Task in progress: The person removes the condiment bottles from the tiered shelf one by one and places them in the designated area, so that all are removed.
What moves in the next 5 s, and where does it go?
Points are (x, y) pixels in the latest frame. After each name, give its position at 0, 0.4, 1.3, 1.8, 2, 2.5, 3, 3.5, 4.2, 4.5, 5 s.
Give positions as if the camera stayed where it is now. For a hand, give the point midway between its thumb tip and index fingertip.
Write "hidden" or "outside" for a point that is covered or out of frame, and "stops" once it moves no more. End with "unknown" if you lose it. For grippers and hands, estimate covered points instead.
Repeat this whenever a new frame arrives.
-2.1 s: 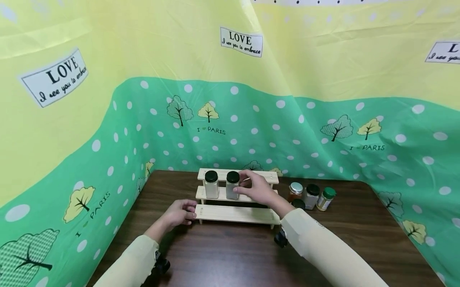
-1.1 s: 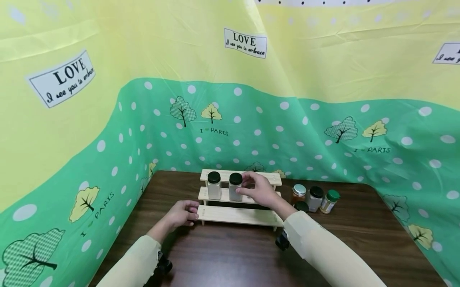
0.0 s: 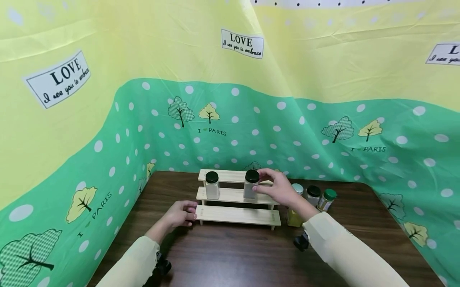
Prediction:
black-lidded jar of gray powder: (251, 184) (264, 185) (307, 183) (317, 193) (318, 197) (315, 208) (313, 213) stops
right hand: (261, 183) (274, 182) (322, 178) (334, 190) (333, 193) (328, 205) (326, 210) (327, 211) (326, 209) (326, 203) (309, 188)

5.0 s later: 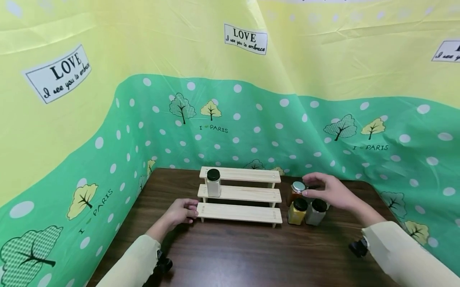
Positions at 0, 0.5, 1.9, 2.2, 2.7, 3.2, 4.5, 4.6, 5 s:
black-lidded jar of white powder: (213, 183) (213, 183) (213, 182) (213, 183) (213, 183) (215, 184) (229, 178) (233, 178) (250, 178)
right hand: (311, 186) (270, 178) (224, 183) (223, 182) (223, 182) (224, 184) (239, 176) (244, 176) (262, 175)

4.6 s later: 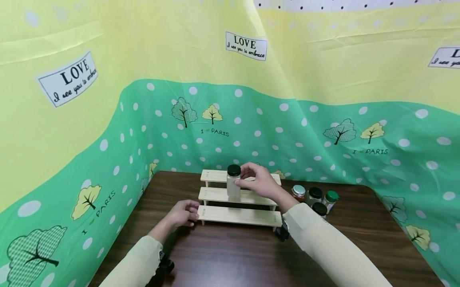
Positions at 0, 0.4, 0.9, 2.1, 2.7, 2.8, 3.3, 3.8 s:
black-lidded jar of white powder: (234, 181) (251, 181) (277, 182) (328, 190) (341, 201) (339, 204) (335, 214) (333, 217)
right hand: (244, 178) (262, 178) (290, 179) (345, 187) (358, 198) (356, 200) (350, 211) (347, 216)

